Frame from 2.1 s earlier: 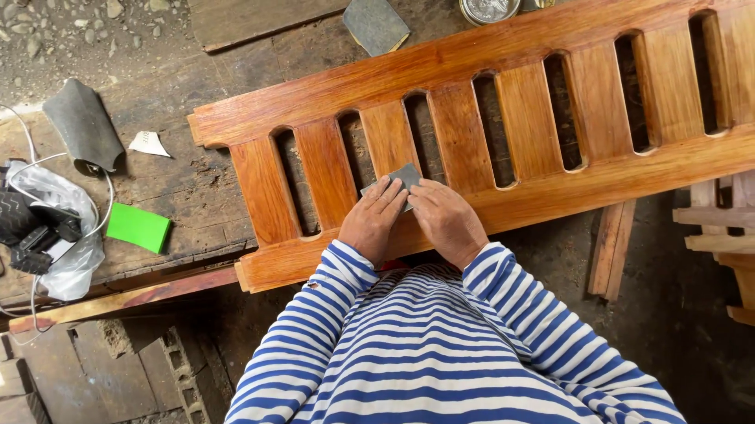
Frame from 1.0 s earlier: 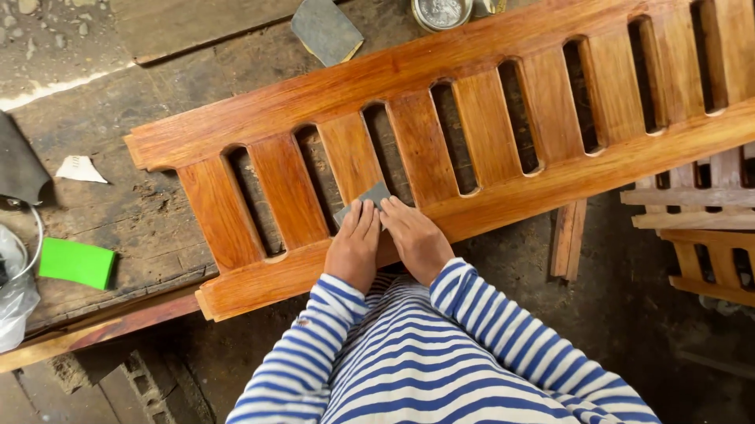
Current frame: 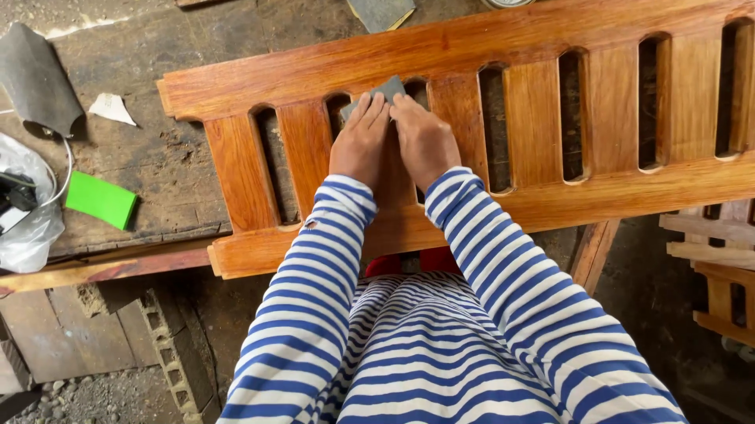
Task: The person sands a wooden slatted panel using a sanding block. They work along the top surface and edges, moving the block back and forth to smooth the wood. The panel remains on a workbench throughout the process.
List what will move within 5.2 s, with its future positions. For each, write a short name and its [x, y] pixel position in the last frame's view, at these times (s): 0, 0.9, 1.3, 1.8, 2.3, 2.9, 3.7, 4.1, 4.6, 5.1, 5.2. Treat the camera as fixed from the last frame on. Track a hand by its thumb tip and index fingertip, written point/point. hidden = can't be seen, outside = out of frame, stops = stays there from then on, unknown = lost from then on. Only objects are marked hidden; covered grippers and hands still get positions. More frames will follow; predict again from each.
folded gray sandpaper: [375, 100] [374, 122] [373, 178] [376, 201] [366, 114] [362, 110] [383, 138] [418, 211] [309, 144] [318, 196] [299, 137]
left hand: [375, 125]/[385, 104] [369, 149]/[373, 128] [389, 212]/[379, 187] [382, 224]/[378, 190] [380, 144]/[357, 108] [371, 133]/[360, 99] [404, 165]/[392, 131] [428, 233]/[425, 205] [328, 166]/[318, 135] [319, 221]/[325, 189] [307, 174]/[302, 137]
right hand: [396, 118]/[392, 111] [395, 143]/[382, 133] [399, 187]/[381, 184] [449, 133]/[446, 111] [508, 151]/[501, 136] [543, 144]/[536, 124] [541, 147]/[535, 125] stops

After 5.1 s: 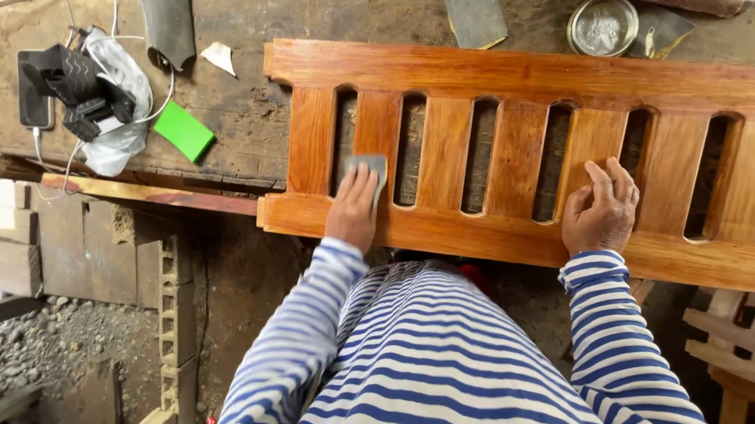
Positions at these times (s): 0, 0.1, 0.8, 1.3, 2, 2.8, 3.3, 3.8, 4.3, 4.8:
folded gray sandpaper: [366, 178] [364, 121] [373, 110] [390, 121] [369, 122] [340, 144] [237, 225] [256, 206] [305, 214] [487, 231]
left hand: [360, 202]/[374, 174] [360, 156]/[367, 122] [395, 130]/[385, 102] [399, 143]/[406, 122] [374, 150]/[383, 124] [338, 151]/[339, 130] [233, 226]/[231, 215] [258, 216]/[255, 194] [323, 235]/[326, 214] [493, 262]/[504, 245]
right hand: [589, 187]/[589, 165] [590, 187]/[588, 165] [588, 190]/[586, 165] [589, 190]/[590, 167] [590, 191]/[592, 168] [565, 182]/[597, 150] [410, 132]/[431, 86] [328, 219]/[326, 182] [493, 266]/[500, 232] [563, 294]/[610, 280]

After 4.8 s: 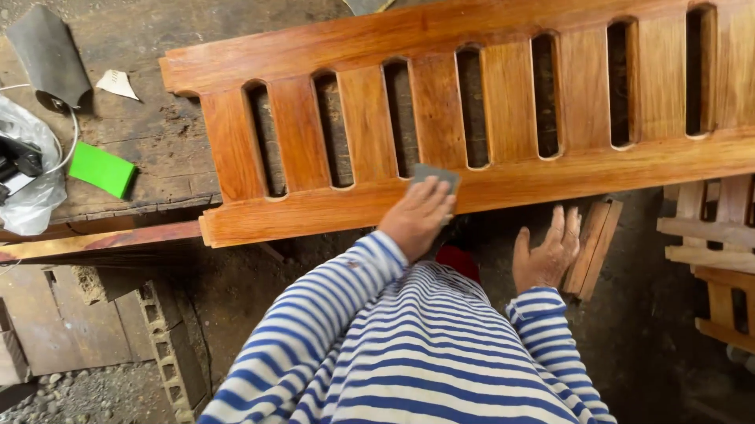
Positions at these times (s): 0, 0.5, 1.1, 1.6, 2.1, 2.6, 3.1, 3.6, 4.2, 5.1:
folded gray sandpaper: [434, 188] [261, 214] [483, 194] [218, 219] [466, 186] [397, 196] [476, 188] [579, 160] [424, 198] [481, 190]
left hand: [447, 217]/[454, 198] [282, 230]/[280, 210] [495, 225]/[499, 205] [244, 229]/[233, 213] [476, 221]/[482, 202] [395, 228]/[413, 211] [456, 214]/[484, 206] [562, 192]/[588, 176] [411, 225]/[425, 216] [450, 217]/[471, 199]
right hand: [523, 231]/[560, 206] [529, 235]/[541, 215] [526, 244]/[533, 226] [493, 239]/[496, 223] [508, 243]/[514, 225] [494, 262]/[500, 247] [519, 275]/[528, 263] [526, 292]/[539, 283] [451, 287]/[462, 280] [443, 203]/[468, 180]

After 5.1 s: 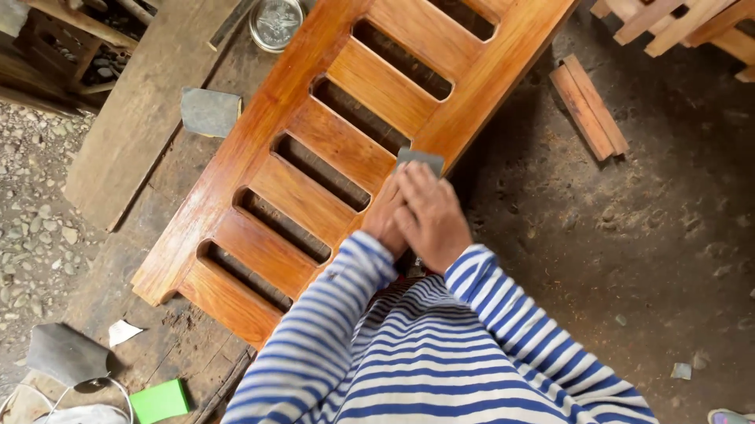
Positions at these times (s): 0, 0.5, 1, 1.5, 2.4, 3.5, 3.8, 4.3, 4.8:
folded gray sandpaper: [419, 171] [434, 126] [427, 154] [474, 60] [429, 141] [482, 62] [451, 126] [412, 174] [500, 31]
left hand: [422, 209]/[422, 182] [442, 165]/[446, 135] [434, 205]/[438, 165] [486, 107]/[484, 72] [446, 182]/[447, 150] [490, 100]/[493, 67] [463, 174]/[466, 140] [431, 215]/[437, 180] [510, 72]/[515, 37]
right hand: [397, 208]/[397, 175] [415, 161]/[425, 117] [406, 196]/[421, 148] [468, 92]/[470, 54] [424, 175]/[417, 136] [477, 77]/[473, 54] [439, 159]/[438, 124] [397, 212]/[402, 167] [495, 48]/[494, 22]

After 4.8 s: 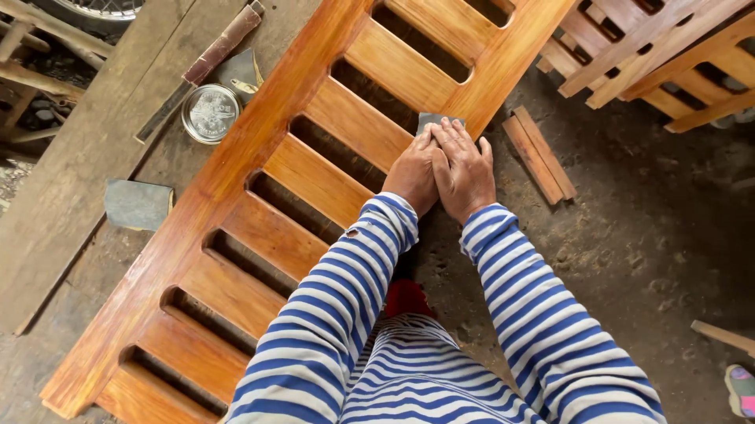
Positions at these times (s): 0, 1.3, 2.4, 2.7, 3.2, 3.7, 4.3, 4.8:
folded gray sandpaper: [440, 133] [267, 381] [309, 322] [361, 242] [260, 393] outside [287, 338] outside
left hand: [453, 167]/[456, 135] [286, 415]/[288, 389] [322, 357]/[327, 332] [370, 275]/[374, 252] outside/[274, 403] outside [310, 364]/[305, 342] outside
right hand: [433, 154]/[433, 126] outside/[261, 395] [323, 379]/[301, 333] [368, 298]/[355, 246] outside/[248, 417] outside [311, 391]/[276, 353] outside

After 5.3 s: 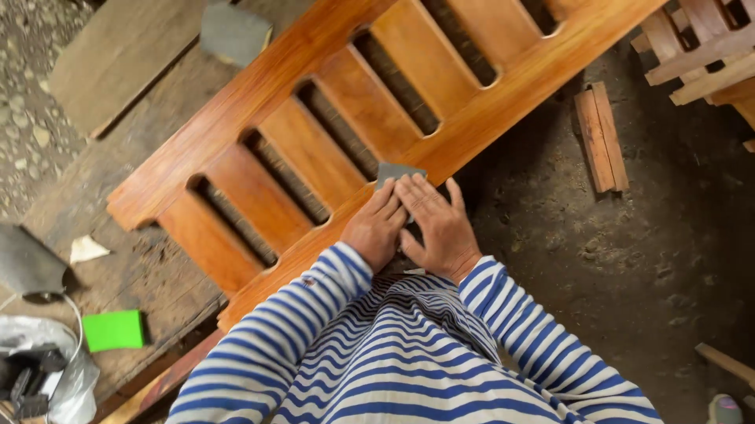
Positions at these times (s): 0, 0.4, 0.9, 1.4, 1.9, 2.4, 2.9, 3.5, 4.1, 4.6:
folded gray sandpaper: [401, 185] [541, 53] [541, 80] outside [584, 34] outside outside [683, 22] [709, 81] outside
left hand: [405, 221]/[411, 199] [530, 91]/[539, 70] [552, 114]/[557, 93] [613, 46]/[633, 25] [581, 77]/[592, 56] outside outside [651, 0]/[650, 5] [682, 49]/[669, 51] [559, 93]/[553, 78]
right hand: [402, 235]/[397, 185] [542, 99]/[546, 46] [526, 137]/[538, 76] [629, 44]/outside [572, 89]/[589, 22] outside outside outside/[669, 5] [707, 57]/[688, 64] [669, 10]/outside

